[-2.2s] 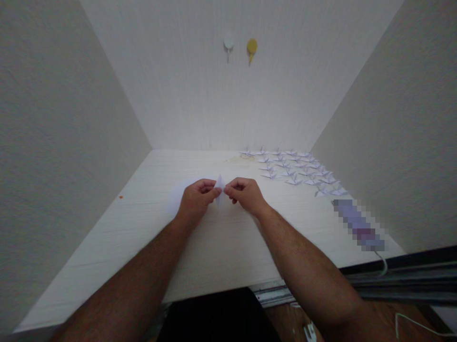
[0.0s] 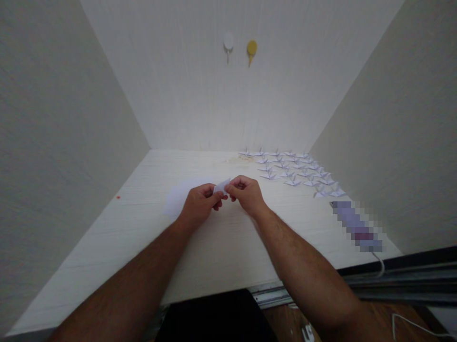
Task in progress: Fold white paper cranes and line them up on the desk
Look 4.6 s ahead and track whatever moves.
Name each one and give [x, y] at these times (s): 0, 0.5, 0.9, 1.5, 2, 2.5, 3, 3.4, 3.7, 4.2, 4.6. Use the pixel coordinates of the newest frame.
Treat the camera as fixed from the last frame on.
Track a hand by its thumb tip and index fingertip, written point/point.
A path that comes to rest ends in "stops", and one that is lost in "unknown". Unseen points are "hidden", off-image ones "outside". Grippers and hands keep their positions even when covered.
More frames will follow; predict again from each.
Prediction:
left hand: [225, 193]/[224, 197] [226, 194]/[222, 200] [226, 195]/[221, 202] [226, 194]/[224, 201] [226, 195]/[221, 201] [216, 186]/[226, 191] [221, 190]/[218, 189] [221, 190]/[218, 192] [224, 193]/[221, 194] [221, 190]/[216, 187] [221, 192]/[219, 186]
right hand: [225, 188]/[230, 189] [226, 186]/[231, 188] [229, 183]/[234, 188] [232, 180]/[236, 187] [233, 178]/[236, 185] [231, 182]/[232, 185] [221, 192]/[226, 193] stops

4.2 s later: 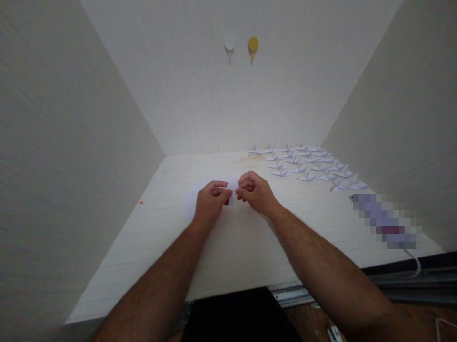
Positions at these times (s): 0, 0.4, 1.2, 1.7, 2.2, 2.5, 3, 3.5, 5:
left hand: [233, 190]/[228, 187] [234, 192]/[231, 186] [233, 193]/[229, 190] [230, 192]/[227, 187] [233, 189]/[230, 191] [233, 190]/[230, 192] [234, 191]/[232, 193] [234, 192]/[231, 197] [234, 190]/[229, 190]
right hand: [236, 191]/[239, 183] [236, 192]/[238, 185] [237, 192]/[237, 191] [237, 193]/[238, 191] [237, 191]/[239, 180] [236, 189]/[238, 191] [237, 190]/[238, 193] [235, 192]/[239, 196] [238, 186]/[240, 189]

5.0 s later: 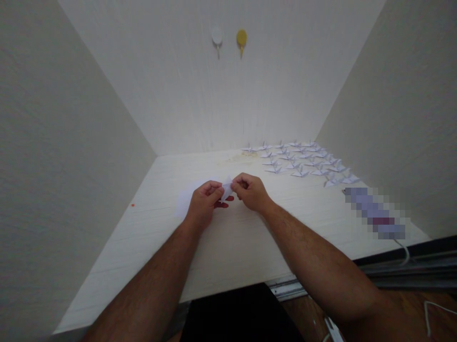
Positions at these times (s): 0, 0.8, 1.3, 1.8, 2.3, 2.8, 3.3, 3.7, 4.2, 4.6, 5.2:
left hand: [227, 188]/[222, 188] [227, 188]/[222, 190] [227, 188]/[224, 190] [229, 191]/[228, 188] [233, 194]/[228, 189] [232, 192]/[228, 190] [228, 189]/[225, 188] [229, 189]/[225, 190] [228, 186]/[225, 179] [227, 187]/[226, 181] [229, 191]/[228, 184]
right hand: [232, 184]/[234, 188] [230, 190]/[233, 189] [229, 193]/[228, 191] [227, 193]/[227, 191] [231, 192]/[232, 191] [234, 188]/[235, 189] [227, 190]/[230, 184] [232, 186]/[234, 186] stops

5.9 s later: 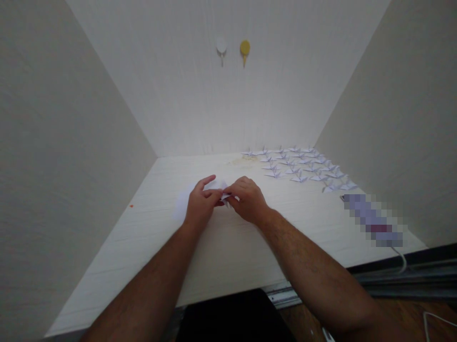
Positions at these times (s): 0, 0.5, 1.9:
left hand: [225, 190]/[217, 179] [222, 197]/[222, 184] [229, 195]/[224, 192]

